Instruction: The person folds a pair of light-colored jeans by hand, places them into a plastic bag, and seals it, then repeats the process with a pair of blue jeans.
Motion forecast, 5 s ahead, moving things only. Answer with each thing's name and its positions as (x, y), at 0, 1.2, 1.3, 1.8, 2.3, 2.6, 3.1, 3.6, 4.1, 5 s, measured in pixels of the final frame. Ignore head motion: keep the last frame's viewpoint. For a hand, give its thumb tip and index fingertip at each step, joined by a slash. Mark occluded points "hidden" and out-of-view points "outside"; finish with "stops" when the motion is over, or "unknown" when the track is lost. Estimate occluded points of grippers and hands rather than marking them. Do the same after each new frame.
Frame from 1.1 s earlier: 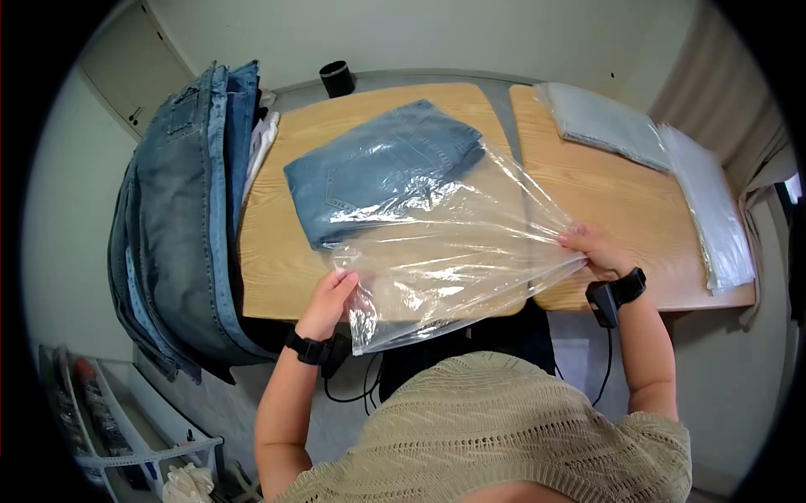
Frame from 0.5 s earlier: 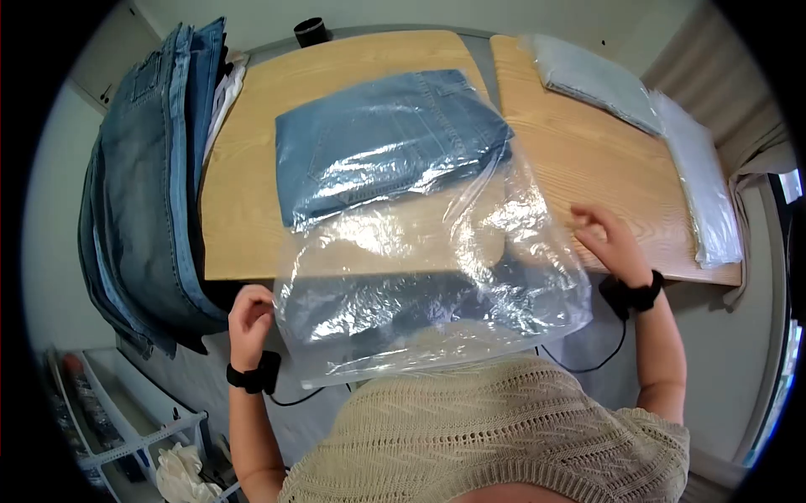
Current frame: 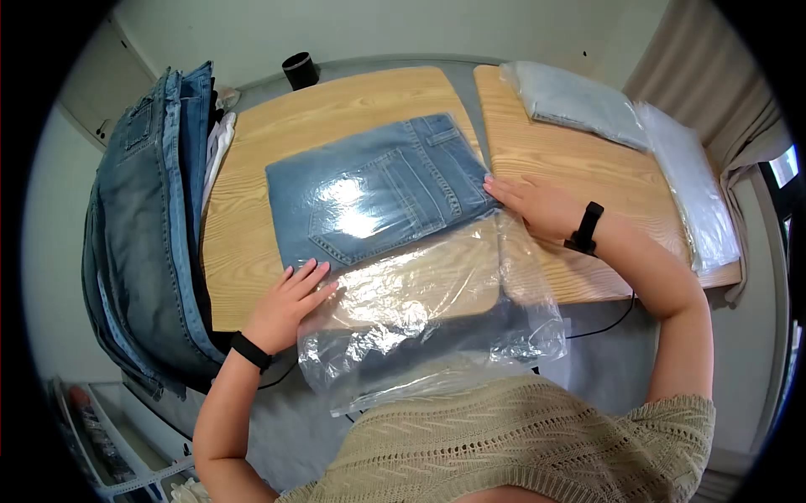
folded blue jeans: (378, 191) (390, 211) (393, 227) (392, 226) (394, 222) (397, 222) (397, 228) (394, 231) (391, 225) (399, 228)
clear plastic bag: (405, 262) (417, 280) (418, 291) (387, 216) (389, 215) (393, 216) (393, 222) (390, 225) (389, 220) (398, 223)
left hand: (314, 315)/(335, 283) (305, 320)/(319, 309) (304, 335)/(313, 328) (269, 239)/(287, 271) (268, 240)/(289, 271) (262, 245)/(284, 268) (277, 271)/(288, 288) (264, 264)/(265, 263) (360, 276)/(364, 226) (360, 274)/(366, 230)
right hand: (527, 204)/(489, 182) (556, 284)/(540, 278) (563, 281)/(543, 282) (490, 148)/(488, 171) (524, 196)/(520, 206) (527, 208)/(522, 212) (533, 212)/(531, 217) (376, 253)/(374, 218) (393, 243)/(396, 200) (524, 209)/(537, 192)

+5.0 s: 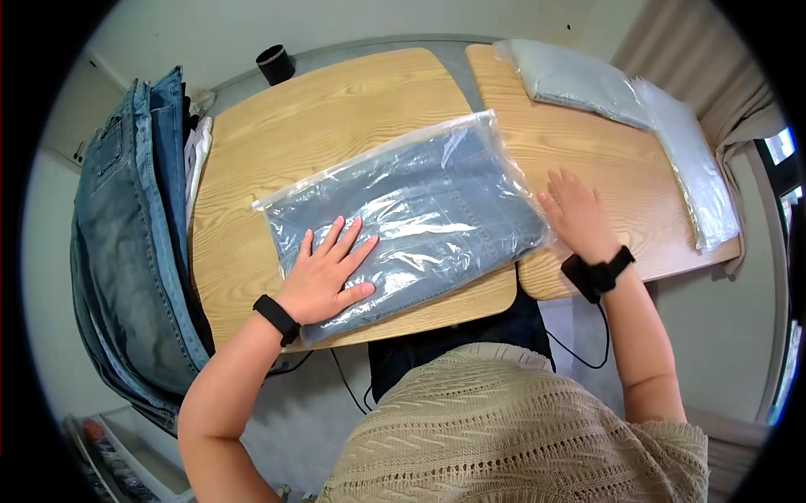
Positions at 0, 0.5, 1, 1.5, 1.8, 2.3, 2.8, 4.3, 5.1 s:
folded blue jeans: (405, 229) (391, 229) (396, 226) (401, 229) (404, 222) (405, 218) (393, 222) (343, 180) (348, 176)
clear plastic bag: (403, 224) (388, 223) (395, 221) (398, 224) (402, 217) (402, 215) (392, 217) (343, 175) (347, 171)
left hand: (370, 286)/(370, 236) (355, 282)/(355, 224) unknown
right hand: (538, 200)/(548, 181) (406, 232)/(409, 187) (411, 230)/(412, 188) (515, 207)/(492, 170) (495, 227)/(457, 200) (495, 220)/(457, 195) (546, 246)/(520, 214) (464, 141)/(467, 133) (543, 120)/(530, 111)

